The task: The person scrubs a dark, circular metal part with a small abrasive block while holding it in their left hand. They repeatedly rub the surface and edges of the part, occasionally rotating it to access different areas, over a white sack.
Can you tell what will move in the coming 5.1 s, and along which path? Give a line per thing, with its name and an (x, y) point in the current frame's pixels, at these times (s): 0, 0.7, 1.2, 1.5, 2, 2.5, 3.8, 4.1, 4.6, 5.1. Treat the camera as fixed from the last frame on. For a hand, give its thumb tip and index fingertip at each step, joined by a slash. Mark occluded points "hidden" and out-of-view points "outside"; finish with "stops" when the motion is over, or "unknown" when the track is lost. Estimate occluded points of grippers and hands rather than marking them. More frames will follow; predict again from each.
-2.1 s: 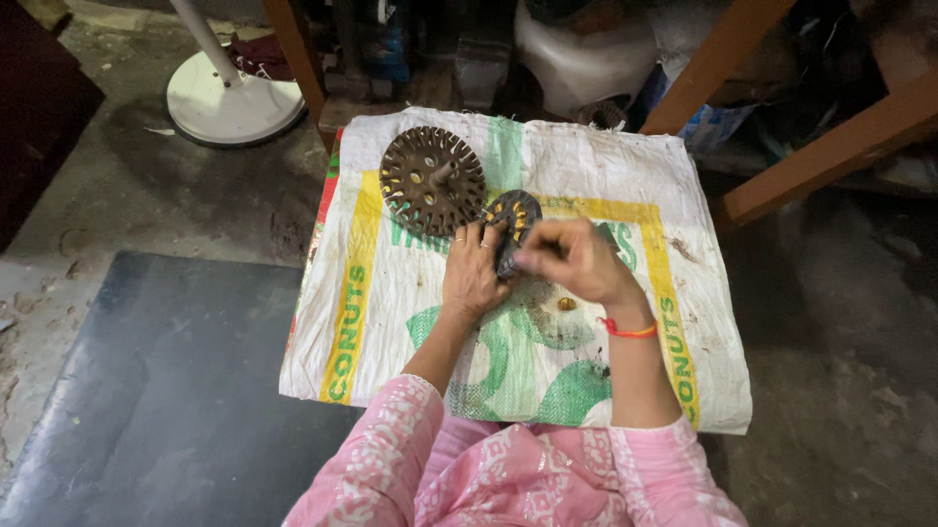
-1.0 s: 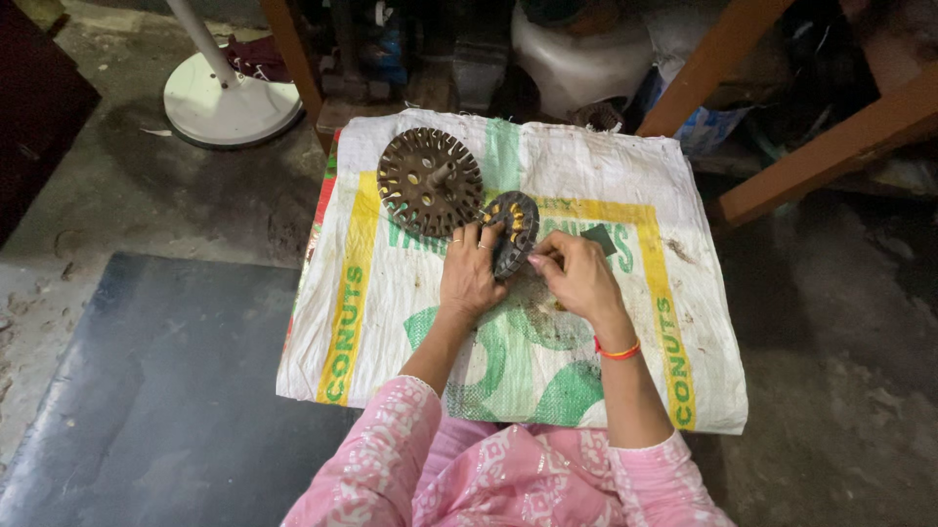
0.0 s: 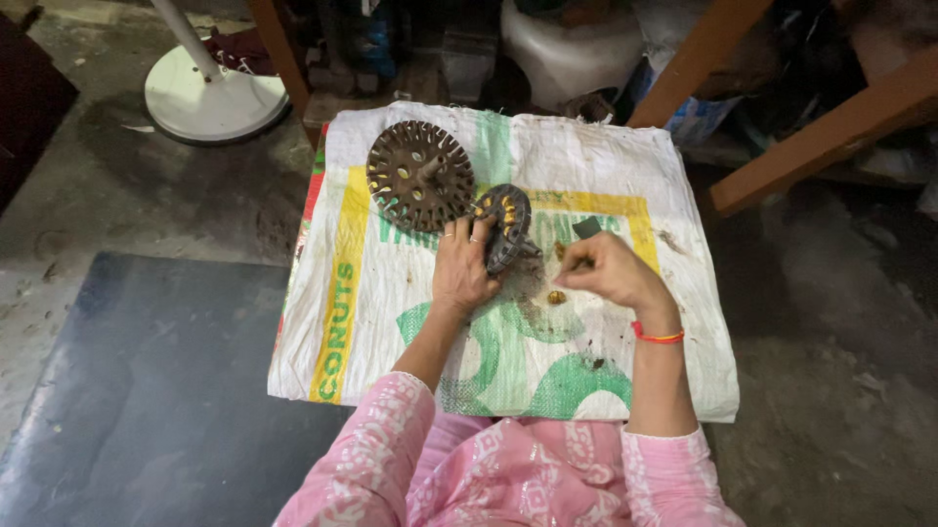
small bundle of copper wire: (555, 297) (555, 297) (555, 297) (555, 297) (555, 297) (555, 297) (555, 297) (545, 297) (530, 296) (515, 295)
left hand: (504, 272)/(489, 215) (503, 272)/(490, 214) (504, 272)/(492, 216) (499, 276)/(491, 218) (494, 281)/(491, 217) (496, 279)/(492, 217) (506, 274)/(493, 219) (504, 273)/(488, 215) (512, 292)/(500, 279) (507, 285)/(511, 290)
right hand: (556, 284)/(563, 285) (591, 257)/(595, 253) (653, 208)/(662, 191) (515, 240)/(539, 208) (521, 265)/(527, 276) (573, 236)/(578, 242) (629, 211)/(628, 209) (563, 296)/(556, 284) (529, 302)/(529, 285) (517, 302)/(520, 285)

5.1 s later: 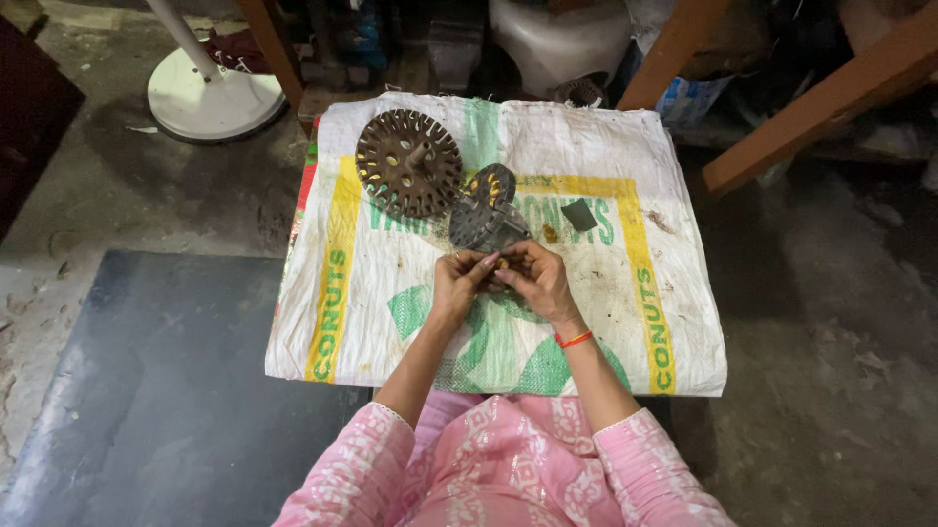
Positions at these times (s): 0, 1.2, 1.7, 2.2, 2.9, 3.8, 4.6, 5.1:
small bundle of copper wire: (498, 265) hidden (506, 253) (512, 268) (519, 267) hidden (517, 275) (512, 260)
left hand: (492, 258)/(497, 262) (492, 249)/(492, 246) (492, 246)/(497, 245) (501, 260)/(504, 264) (511, 257)/(515, 259) (498, 251)/(499, 245) (508, 266)/(510, 267) (493, 268)/(496, 247)
right hand: (501, 273)/(504, 257) (498, 276)/(499, 270) (510, 269)/(510, 262) (523, 250)/(522, 256) (527, 253)/(525, 250) (512, 274)/(510, 268) (527, 253)/(527, 257) (522, 263)/(521, 263)

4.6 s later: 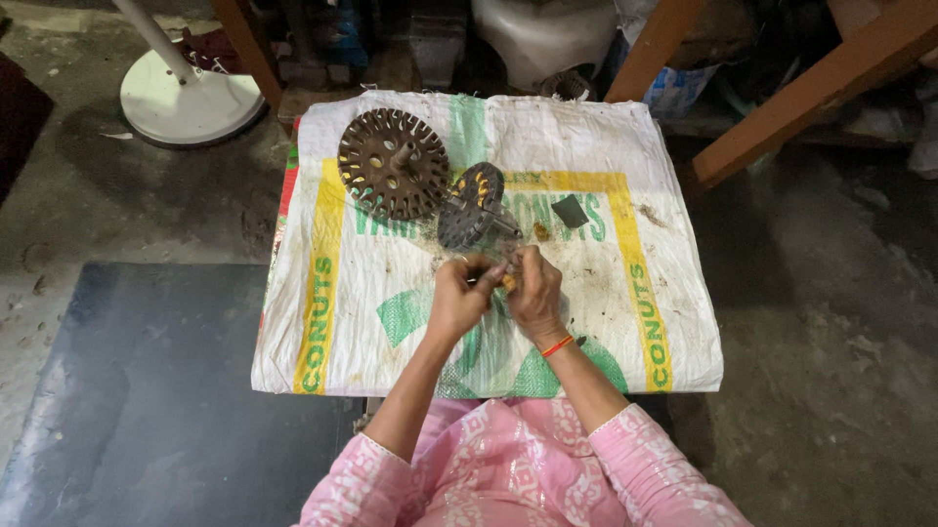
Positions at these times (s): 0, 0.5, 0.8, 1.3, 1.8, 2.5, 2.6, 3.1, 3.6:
small bundle of copper wire: (509, 281) (503, 267) (499, 257) (501, 265) (453, 238) (354, 182) (369, 184) (508, 226) (500, 211)
left hand: (499, 273)/(501, 274) (483, 276)/(486, 254) (489, 248)/(492, 244) (492, 258)/(493, 261) (496, 283)/(495, 282) (339, 184)/(353, 178) (353, 181)/(360, 191) (493, 221)/(498, 224) (485, 203)/(485, 214)
right hand: (518, 259)/(518, 263) (513, 270)/(512, 269) (512, 271)/(506, 265) (515, 267)/(506, 261) (510, 266)/(514, 264) (543, 244)/(537, 250) (544, 243)/(543, 243) (529, 225)/(524, 186) (509, 255)/(498, 234)

